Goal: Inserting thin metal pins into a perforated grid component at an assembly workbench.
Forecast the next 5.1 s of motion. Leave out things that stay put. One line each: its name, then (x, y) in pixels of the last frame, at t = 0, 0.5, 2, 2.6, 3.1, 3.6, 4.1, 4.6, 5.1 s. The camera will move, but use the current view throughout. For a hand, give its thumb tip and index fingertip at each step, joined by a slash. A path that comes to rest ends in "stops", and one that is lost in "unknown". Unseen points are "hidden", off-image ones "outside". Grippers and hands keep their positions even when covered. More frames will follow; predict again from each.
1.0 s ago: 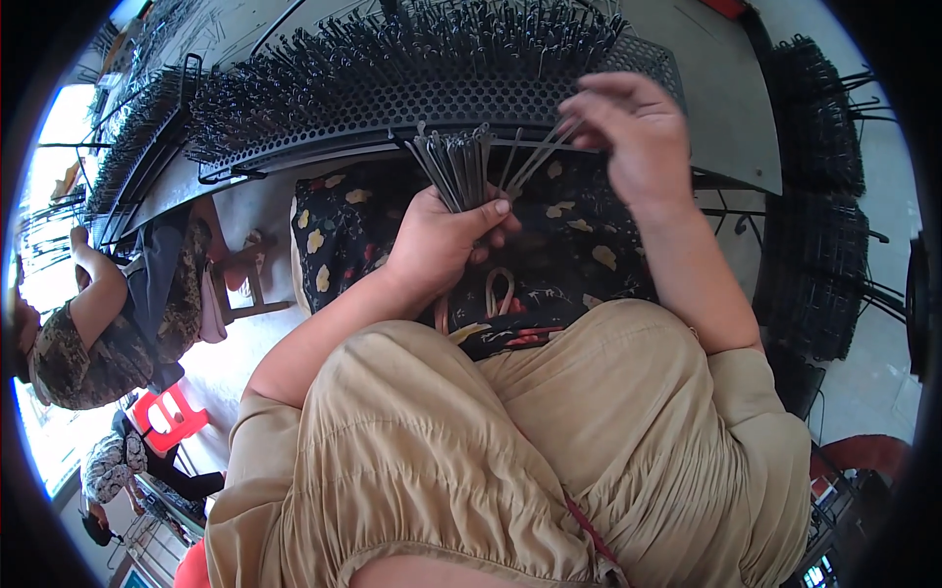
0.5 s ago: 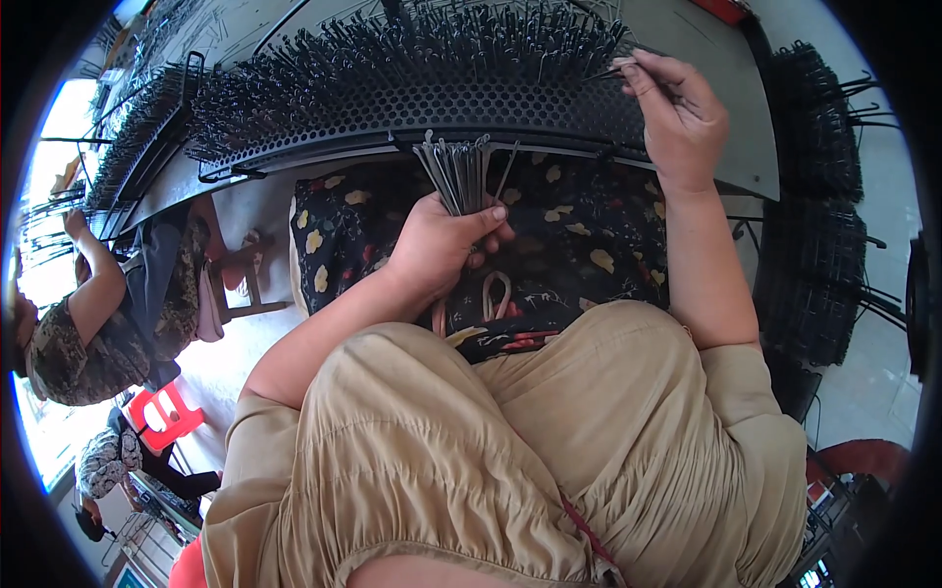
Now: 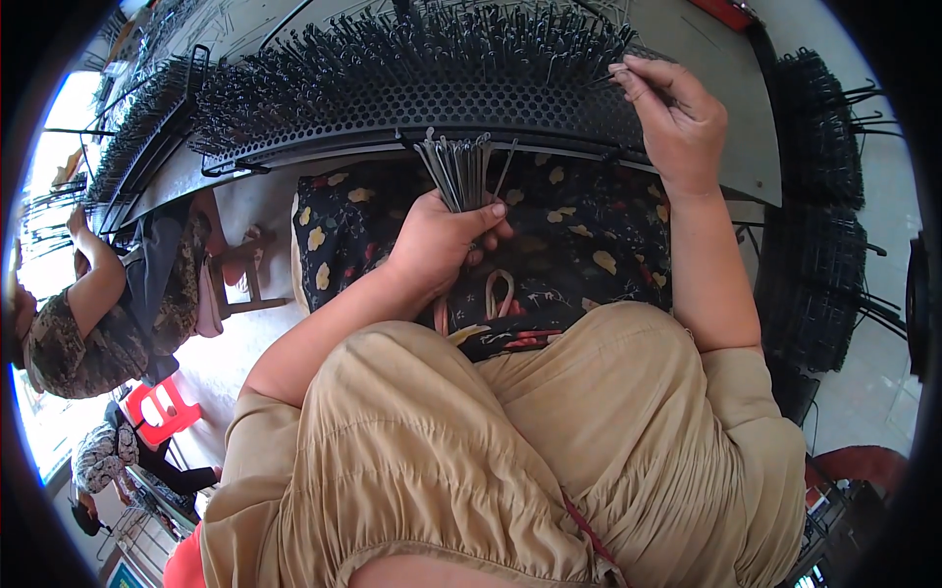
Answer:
bundle of thin metal pins: (461, 176) (458, 175) (352, 175) (330, 194) stops
few thin metal pins: hidden hidden hidden (380, 173) (380, 64) (387, 68) (379, 71) (391, 61) (364, 64)
left hand: (500, 206)/(499, 211) (498, 206)/(497, 208) (392, 195)/(390, 186) (372, 211)/(372, 207) (370, 212)/(368, 212) stops
right hand: (629, 73)/(628, 59) (593, 60)/(585, 36) (376, 156)/(369, 122) (381, 136)/(376, 114) (419, 43)/(417, 30) (419, 48)/(415, 36) (415, 43)/(409, 37) (423, 34)/(419, 26) (385, 38)/(380, 28)

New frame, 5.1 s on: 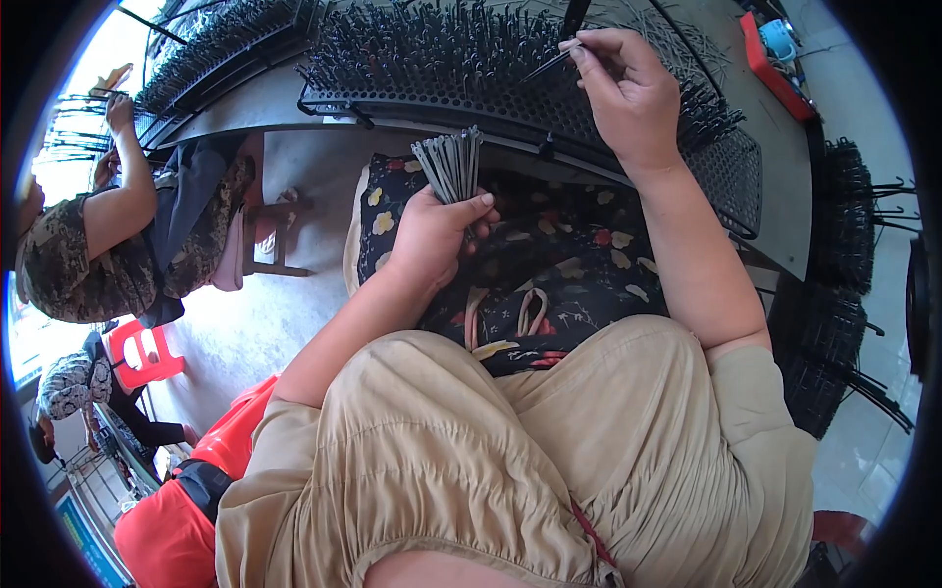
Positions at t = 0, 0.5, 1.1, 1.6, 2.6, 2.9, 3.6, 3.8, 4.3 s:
bundle of thin metal pins: (450, 171) (452, 171) (451, 170) (452, 173) (436, 145) (438, 149) (411, 168) (412, 167) (434, 164)
few thin metal pins: (551, 63) (559, 66) (565, 64) (557, 63) (546, 146) (556, 123) hidden hidden hidden
thin metal pin: hidden hidden hidden hidden (525, 125) (516, 125) (474, 137) (476, 138) (507, 147)
left hand: (490, 197)/(484, 193) (490, 198)/(486, 199) (490, 198)/(484, 198) (490, 200)/(484, 200) (483, 168)/(481, 166) (484, 173)/(483, 172) (453, 182)/(450, 188) (454, 180)/(451, 186) (476, 184)/(477, 183)
right hand: (580, 51)/(578, 39) (589, 46)/(588, 33) (595, 47)/(589, 37) (583, 40)/(582, 30) (571, 83)/(568, 73) (575, 67)/(571, 57) (511, 34)/(499, 26) (516, 41)/(502, 31) (535, 100)/(526, 89)

